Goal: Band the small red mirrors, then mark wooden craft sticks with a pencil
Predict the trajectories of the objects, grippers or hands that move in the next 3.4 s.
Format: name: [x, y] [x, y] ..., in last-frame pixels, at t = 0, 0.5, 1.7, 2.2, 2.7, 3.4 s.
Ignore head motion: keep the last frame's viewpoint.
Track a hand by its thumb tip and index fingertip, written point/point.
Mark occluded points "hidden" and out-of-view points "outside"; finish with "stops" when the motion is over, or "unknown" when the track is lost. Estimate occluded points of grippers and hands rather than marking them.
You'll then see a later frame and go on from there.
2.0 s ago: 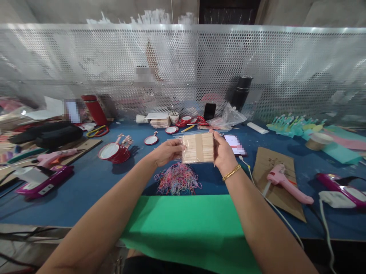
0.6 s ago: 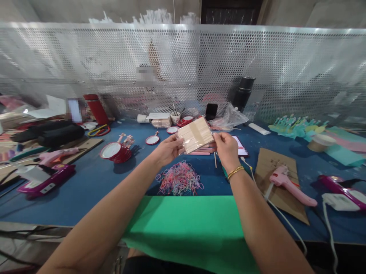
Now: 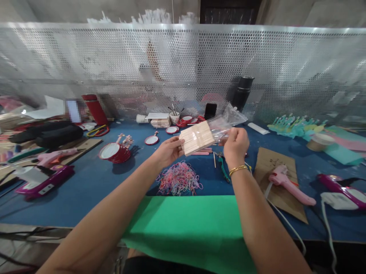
bundle of wooden craft sticks: [197, 138] [191, 141] [195, 145] [196, 147] [195, 144] [208, 141]
clear plastic wrapper: [212, 133] hidden [227, 115] hidden hidden hidden
left hand: [185, 142]/[184, 138] [188, 143]/[187, 138] [193, 145]/[186, 135] [193, 146]/[187, 136] [193, 144]/[186, 136] [187, 142]/[185, 138]

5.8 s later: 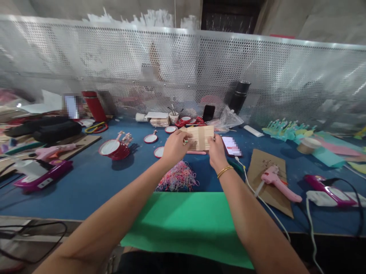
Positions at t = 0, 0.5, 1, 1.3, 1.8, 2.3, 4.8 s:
bundle of wooden craft sticks: [200, 139] [190, 133] [192, 133] [196, 133] [195, 133] [196, 136] [192, 153]
brown paper band: [201, 139] [190, 133] [191, 134] [192, 136] hidden hidden hidden
left hand: [195, 143]/[192, 137] [182, 134]/[187, 131] [185, 135]/[185, 131] [192, 143]/[194, 137] [192, 143]/[193, 143] [191, 144]/[192, 145] [199, 169]/[186, 160]
right hand: [208, 137]/[208, 136] [195, 142]/[199, 131] [196, 141]/[196, 140] [196, 141]/[198, 140] [192, 143]/[194, 141] [195, 142]/[195, 140] [191, 149]/[192, 146]

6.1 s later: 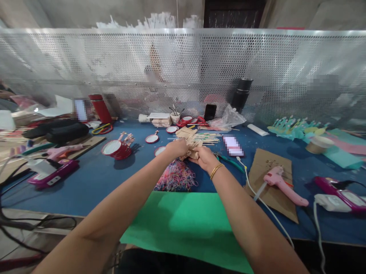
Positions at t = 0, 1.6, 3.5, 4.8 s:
bundle of wooden craft sticks: [193, 148] [192, 146] [188, 143] [190, 140]
brown paper band: hidden [196, 152] [313, 140] hidden
left hand: [187, 151]/[186, 149] [196, 146]/[184, 143] [184, 144]/[185, 142] [196, 141]/[193, 129]
right hand: [192, 150]/[192, 145] [194, 147]/[195, 149] [196, 137]/[196, 139] [194, 137]/[191, 135]

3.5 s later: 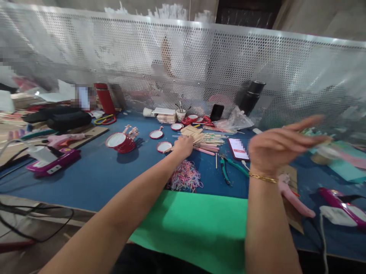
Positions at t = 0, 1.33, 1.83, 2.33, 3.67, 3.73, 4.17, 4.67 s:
bundle of wooden craft sticks: [192, 142] [196, 139] [197, 128] [195, 136] [195, 139] [196, 139] [201, 138] [212, 136]
left hand: [188, 142]/[189, 140] [202, 141]/[200, 128] [201, 132]/[198, 126] [202, 135]/[197, 125] [180, 145]/[176, 143] [179, 144]/[177, 143] [195, 135]/[193, 137] [195, 142]/[193, 143]
right hand: [203, 136]/[202, 139] [200, 137]/[197, 134] [195, 148]/[194, 128] [188, 147]/[192, 137] [191, 142]/[192, 139] [191, 142]/[192, 138] [195, 135]/[197, 133] unknown

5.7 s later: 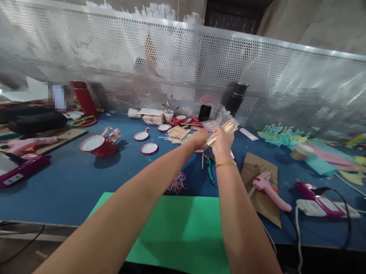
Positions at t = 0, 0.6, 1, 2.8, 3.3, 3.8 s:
bundle of wooden craft sticks: [221, 133] [209, 136] [199, 140] [183, 124] [197, 137] [195, 138]
left hand: [206, 144]/[209, 140] [200, 135]/[197, 136] [186, 142]/[184, 143] [193, 122]/[190, 124] [202, 128]/[198, 125] [202, 133]/[194, 122]
right hand: [217, 127]/[222, 128] [201, 133]/[206, 132] [189, 138]/[192, 138] [183, 140]/[177, 142] unknown

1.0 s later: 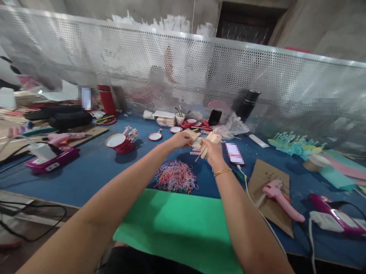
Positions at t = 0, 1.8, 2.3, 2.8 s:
bundle of wooden craft sticks: [210, 142] [195, 126] [207, 140] [205, 141]
left hand: [198, 144]/[195, 145] [205, 125]/[202, 127] [212, 131]/[208, 128] [212, 136]/[204, 126]
right hand: [201, 140]/[203, 141] [195, 141]/[188, 143] unknown

